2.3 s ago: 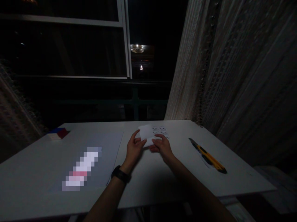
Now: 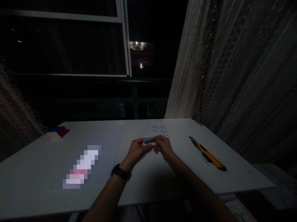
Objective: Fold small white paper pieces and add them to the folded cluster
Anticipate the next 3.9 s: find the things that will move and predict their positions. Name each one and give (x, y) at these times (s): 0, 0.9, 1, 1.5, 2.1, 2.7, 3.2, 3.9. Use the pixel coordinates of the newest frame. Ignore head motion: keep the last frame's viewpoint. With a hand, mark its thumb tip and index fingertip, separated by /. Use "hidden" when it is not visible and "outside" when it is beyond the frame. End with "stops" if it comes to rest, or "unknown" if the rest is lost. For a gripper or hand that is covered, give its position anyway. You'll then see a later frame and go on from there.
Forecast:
small white paper piece: (149, 141) (150, 139) (150, 139) (148, 138) (148, 142) (148, 142) (148, 154) (153, 159)
left hand: (152, 146)/(151, 141) (147, 144)/(146, 140) (146, 143)/(146, 140) (147, 143)/(146, 143) (152, 144)/(151, 141) (152, 146)/(151, 144) (147, 144)/(149, 141) (153, 150)/(151, 151)
right hand: (154, 141)/(154, 139) (154, 141)/(155, 139) (154, 141)/(154, 139) (153, 140)/(154, 137) (154, 138)/(153, 135) (154, 138)/(153, 137) (152, 145)/(151, 143) (150, 147)/(150, 142)

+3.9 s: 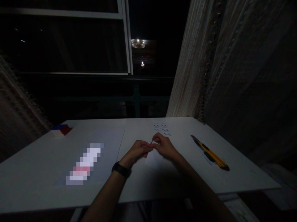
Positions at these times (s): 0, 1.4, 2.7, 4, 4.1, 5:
small white paper piece: (155, 157) (155, 152) (154, 148) (154, 145) (153, 145) (149, 149)
left hand: (154, 149)/(152, 149) (150, 143)/(149, 146) unknown
right hand: (152, 145)/(152, 141) (153, 143)/(151, 138) (154, 145)/(151, 141) (155, 138)/(154, 134) (155, 138)/(154, 134) (153, 142)/(151, 133)

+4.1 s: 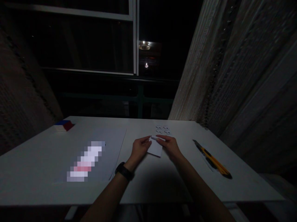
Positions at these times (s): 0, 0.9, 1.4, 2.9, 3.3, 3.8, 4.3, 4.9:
small white paper piece: (155, 147) (151, 151) (150, 152) (160, 160) (159, 160) (157, 156) stops
left hand: (153, 142)/(151, 137) (151, 142)/(150, 138) (150, 143)/(149, 140) (155, 152)/(153, 156) (155, 153)/(152, 153) (154, 149)/(150, 149) stops
right hand: (157, 140)/(156, 136) (156, 144)/(153, 135) (155, 145)/(152, 137) (157, 152)/(152, 145) (157, 153)/(152, 145) (157, 149)/(154, 142) stops

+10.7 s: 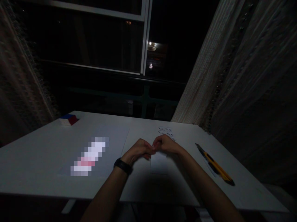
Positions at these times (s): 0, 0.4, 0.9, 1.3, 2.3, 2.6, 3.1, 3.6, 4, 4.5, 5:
small white paper piece: (159, 161) (159, 161) (159, 160) (159, 156) (161, 152) (162, 151) (163, 152) (163, 154) (163, 151) (164, 150) (163, 148)
left hand: (157, 153)/(154, 152) (157, 154)/(154, 153) (155, 152)/(151, 150) (155, 150)/(152, 149) (155, 147)/(154, 145) (155, 147)/(155, 145) (156, 148)/(158, 147) (157, 150)/(158, 149) (156, 148)/(156, 147) (156, 148)/(156, 146) (155, 147)/(155, 144)
right hand: (153, 150)/(153, 148) (153, 150)/(154, 147) (156, 150)/(157, 149) (162, 151)/(158, 145) (165, 149)/(162, 143) (166, 149)/(163, 143) (160, 148)/(158, 144) (157, 144)/(157, 144) (156, 142)/(156, 142) (159, 143)/(159, 144) (162, 144)/(161, 144)

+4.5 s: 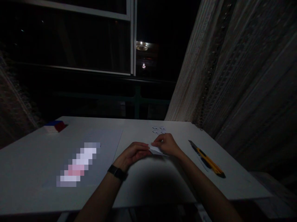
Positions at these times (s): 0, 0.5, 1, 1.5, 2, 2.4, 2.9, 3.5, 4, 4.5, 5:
small white paper piece: (157, 150) (156, 148) (157, 153) (154, 160) (153, 162) (152, 161) (154, 163) (152, 162) (152, 162) (153, 157) (152, 162)
left hand: (149, 149)/(149, 147) (148, 148)/(148, 145) (150, 149)/(149, 147) (153, 152)/(148, 155) (155, 154)/(145, 156) (154, 154)/(144, 156) (154, 150)/(147, 158) (153, 145)/(146, 153) (153, 145)/(146, 153) (152, 144)/(146, 152) (153, 146)/(149, 153)
right hand: (152, 144)/(152, 145) (155, 144)/(154, 144) (155, 147)/(153, 148) (155, 150)/(154, 152) (154, 152)/(159, 156) (155, 155)/(159, 156) (154, 154)/(158, 155) (153, 153)/(159, 155) (154, 152)/(162, 156) (158, 143)/(160, 147) (153, 150)/(157, 154)

